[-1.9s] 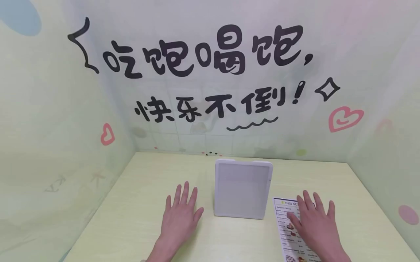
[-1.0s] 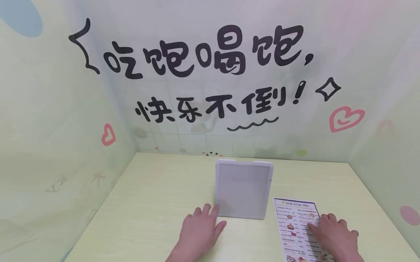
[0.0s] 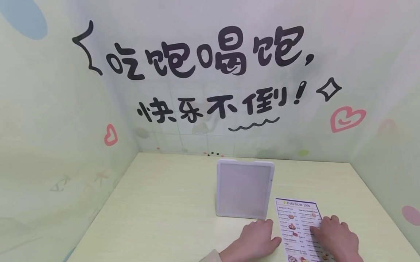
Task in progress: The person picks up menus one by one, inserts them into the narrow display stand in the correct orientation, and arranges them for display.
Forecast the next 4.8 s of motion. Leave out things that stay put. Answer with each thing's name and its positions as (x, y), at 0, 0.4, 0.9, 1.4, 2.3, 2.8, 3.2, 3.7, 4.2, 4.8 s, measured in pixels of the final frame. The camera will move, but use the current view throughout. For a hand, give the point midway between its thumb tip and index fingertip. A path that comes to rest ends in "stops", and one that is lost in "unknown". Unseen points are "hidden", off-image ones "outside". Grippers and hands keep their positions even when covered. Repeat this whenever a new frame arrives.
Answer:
Dim Sum Inn paper menu: (304, 234) (304, 234) (304, 234) (300, 230) (305, 222) (306, 213) (307, 208) (300, 200) (294, 189) (276, 184)
left hand: (270, 235) (276, 241) (279, 243) (279, 242) (282, 235) (285, 226) (282, 231) (267, 218) (251, 199) (235, 177)

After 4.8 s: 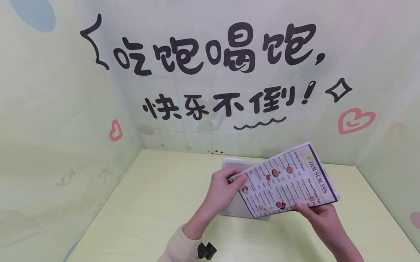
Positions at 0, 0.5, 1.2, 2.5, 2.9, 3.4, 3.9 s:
Dim Sum Inn paper menu: (283, 184) (282, 172) (279, 145) (276, 123) (274, 124) (274, 125) (273, 130)
left hand: (242, 176) (235, 164) (235, 156) (235, 142) (235, 143) (236, 143) (231, 142)
right hand: (290, 193) (287, 179) (284, 154) (280, 133) stops

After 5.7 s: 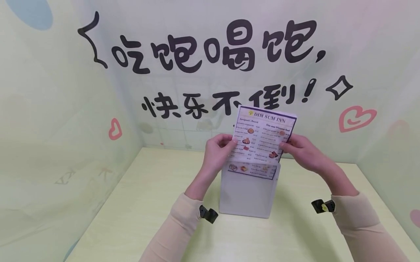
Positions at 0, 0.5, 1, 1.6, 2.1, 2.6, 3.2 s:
Dim Sum Inn paper menu: (261, 144) (255, 157) (252, 162) (251, 168) (250, 174) (249, 179) (250, 184)
left hand: (230, 139) (227, 136) (226, 139) (226, 146) (225, 144) (224, 146) (224, 153)
right hand: (269, 140) (263, 150) (263, 153) (270, 141) (268, 148) (266, 154) (265, 155)

